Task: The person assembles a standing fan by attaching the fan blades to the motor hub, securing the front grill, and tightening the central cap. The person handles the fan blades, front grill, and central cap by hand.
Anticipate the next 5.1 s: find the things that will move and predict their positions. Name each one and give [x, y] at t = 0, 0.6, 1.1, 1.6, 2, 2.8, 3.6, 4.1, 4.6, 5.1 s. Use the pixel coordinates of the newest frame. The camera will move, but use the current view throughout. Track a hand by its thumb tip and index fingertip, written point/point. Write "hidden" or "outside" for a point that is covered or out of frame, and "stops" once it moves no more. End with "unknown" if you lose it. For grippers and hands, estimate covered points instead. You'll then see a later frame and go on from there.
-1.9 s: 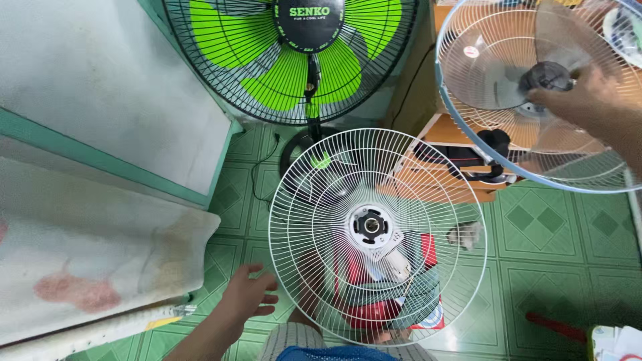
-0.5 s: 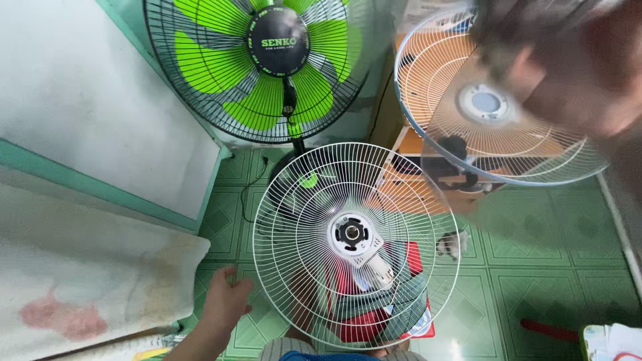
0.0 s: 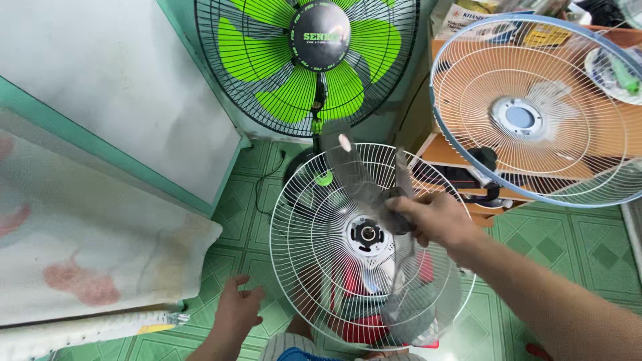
translucent grey fan blade: [394, 211] [376, 223] [370, 223] [367, 226] [366, 226] [375, 225] [366, 229] [365, 231] [373, 231] [370, 225]
black central cap: [481, 159] [481, 159] [481, 159] [481, 159] [481, 159] [484, 143] [368, 227] [365, 232] [373, 230] [370, 225]
left hand: [261, 289]/[247, 277] [264, 289]/[251, 278] [267, 286]/[254, 275] [285, 279]/[273, 267] [283, 277]/[272, 262] [325, 271]/[319, 249] [306, 271]/[302, 247] [351, 243]/[352, 219] [335, 254]/[338, 224] [400, 306]/[407, 297]
right hand: [393, 205]/[400, 225] [364, 239]/[397, 212] [359, 240]/[389, 215] [356, 242]/[387, 216] [356, 242]/[385, 214] [484, 138]/[490, 135] [370, 238]/[373, 219] [376, 242]/[360, 224] [382, 241]/[374, 223] [370, 233]/[381, 220]

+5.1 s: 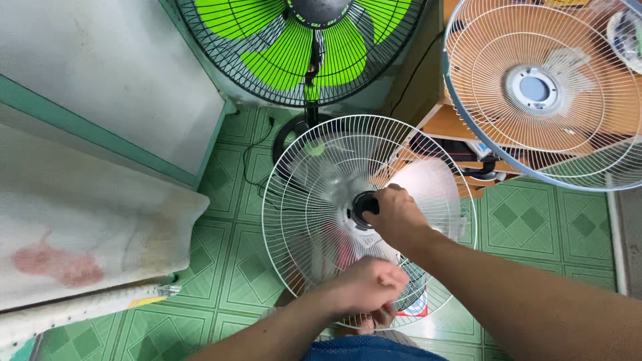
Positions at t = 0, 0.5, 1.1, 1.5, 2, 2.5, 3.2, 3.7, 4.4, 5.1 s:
translucent grey fan blade: [366, 209] [363, 212] [360, 215] [363, 213] [364, 209] [363, 209] [363, 213] [364, 209] [383, 214] [392, 213]
black central cap: [365, 208] [364, 210] [360, 214] [365, 211] [368, 207] [365, 207] [363, 212] [363, 209] [385, 214] [394, 213]
left hand: [397, 293]/[404, 282] [316, 231]/[317, 203] [313, 220]/[319, 202] [395, 303]/[395, 304] [355, 265]/[363, 257] [334, 256]/[342, 250] [326, 248]/[330, 234] [325, 247]/[324, 227] [376, 223]/[385, 204] [383, 220]/[381, 207]
right hand: [366, 216]/[378, 202] [364, 218]/[377, 209] [361, 221]/[374, 210] [363, 221]/[379, 210] [375, 218]/[373, 207] [365, 219]/[374, 206] [363, 224]/[368, 196] [361, 225]/[366, 195] [410, 201]/[386, 167] [405, 299]/[404, 317]

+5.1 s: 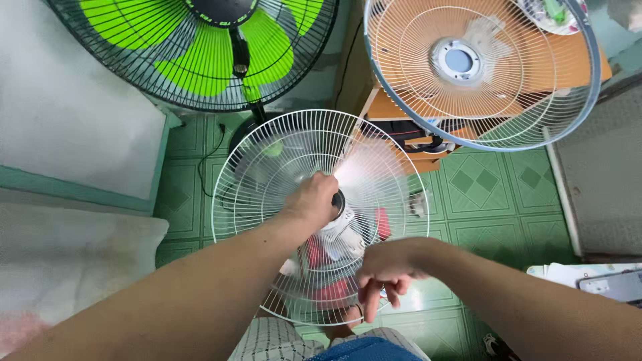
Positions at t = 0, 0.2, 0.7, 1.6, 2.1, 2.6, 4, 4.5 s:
black central cap: [336, 203] [334, 201] [331, 204] [330, 205] [317, 199] stops
blue-rimmed front grill: [457, 60] [457, 60] [457, 60] [457, 60] [451, 61] [443, 76] [340, 101] [379, 31]
left hand: [332, 211]/[328, 198] [331, 204]/[328, 194] [328, 210]/[327, 196] [328, 212]/[322, 197] [301, 222]/[300, 215] [285, 197]/[296, 191] [127, 122]/[154, 105] [158, 28]/[194, 44]
right hand: [361, 284]/[364, 301] [370, 282]/[370, 298] [380, 232]/[382, 215] [364, 258]/[369, 247] [476, 131]/[453, 141] [495, 176]/[478, 178] [481, 247]/[462, 233] [606, 225]/[552, 193]

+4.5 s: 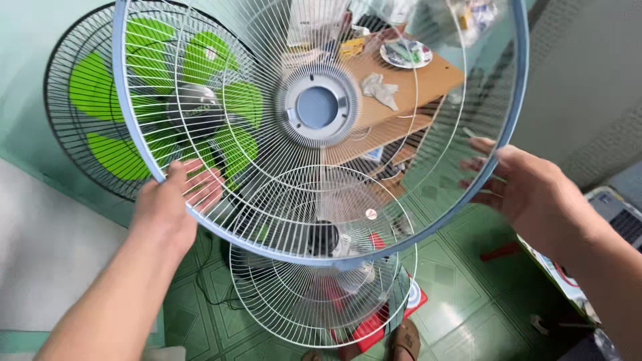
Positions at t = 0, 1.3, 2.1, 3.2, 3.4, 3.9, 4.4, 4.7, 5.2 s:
blue-rimmed front grill: [317, 106] [312, 243] [345, 159] [299, 206] [310, 213] [317, 214] [324, 235] [330, 237] [333, 234]
left hand: [176, 164]/[200, 165] [351, 339]/[321, 325] [10, 24]/[27, 64] [166, 187]/[170, 208] [165, 182]/[173, 201] [167, 184]/[178, 200] [219, 202]/[227, 206] [237, 208]/[245, 207] [240, 209]/[248, 211]
right hand: [504, 154]/[471, 152] [454, 240]/[443, 258] [419, 183]/[389, 188] [455, 198]/[430, 202] [463, 196]/[441, 196] [452, 186]/[434, 192] [429, 252]/[413, 258] [432, 266]/[418, 267] [437, 262]/[423, 266]

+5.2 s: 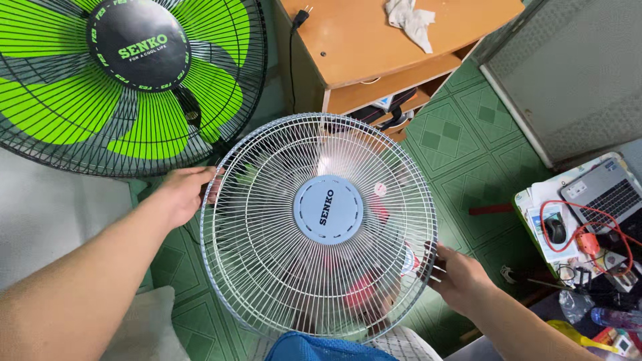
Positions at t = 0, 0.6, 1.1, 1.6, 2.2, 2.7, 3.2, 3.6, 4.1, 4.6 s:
left hand: [212, 170]/[221, 172] [213, 157]/[217, 173] [220, 154]/[231, 165] [238, 154]/[239, 165] [244, 152]/[246, 156] [247, 149]/[246, 153] [250, 147]/[248, 152] [239, 150]/[237, 154] [204, 250]/[216, 256] [216, 268]/[223, 262]
right hand: [440, 245]/[424, 247] [457, 209]/[442, 226] [442, 233]/[431, 245] [433, 252]/[422, 260] [433, 265]/[420, 271] [430, 270]/[416, 273] [428, 273]/[413, 280] [422, 273]/[408, 277] [445, 234]/[439, 241] [397, 141]/[396, 149]

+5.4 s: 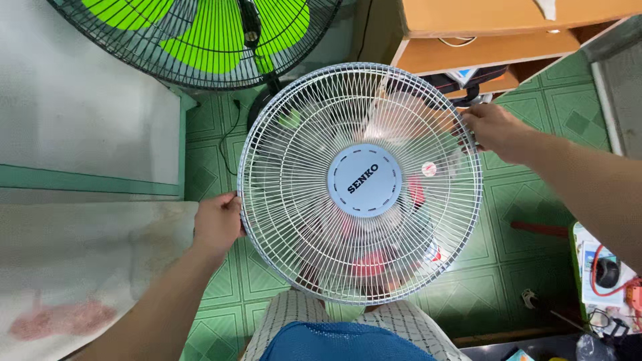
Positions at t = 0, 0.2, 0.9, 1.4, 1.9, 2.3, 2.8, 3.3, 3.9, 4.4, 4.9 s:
left hand: [239, 198]/[249, 195] [241, 196]/[249, 194] [237, 192]/[241, 190] [247, 247]/[265, 260] [252, 254]/[267, 260] [274, 270]/[279, 258] [271, 268]/[273, 252] [271, 269]/[265, 248] [270, 267]/[259, 250] stops
right hand: [463, 117]/[459, 120] [464, 117]/[460, 122] [460, 124]/[458, 133] [458, 124]/[453, 128] [454, 122]/[448, 129] [456, 120]/[447, 132] [462, 117]/[449, 124] [465, 115]/[454, 122] [464, 115]/[455, 124] [457, 119]/[445, 127] [463, 120]/[454, 126]

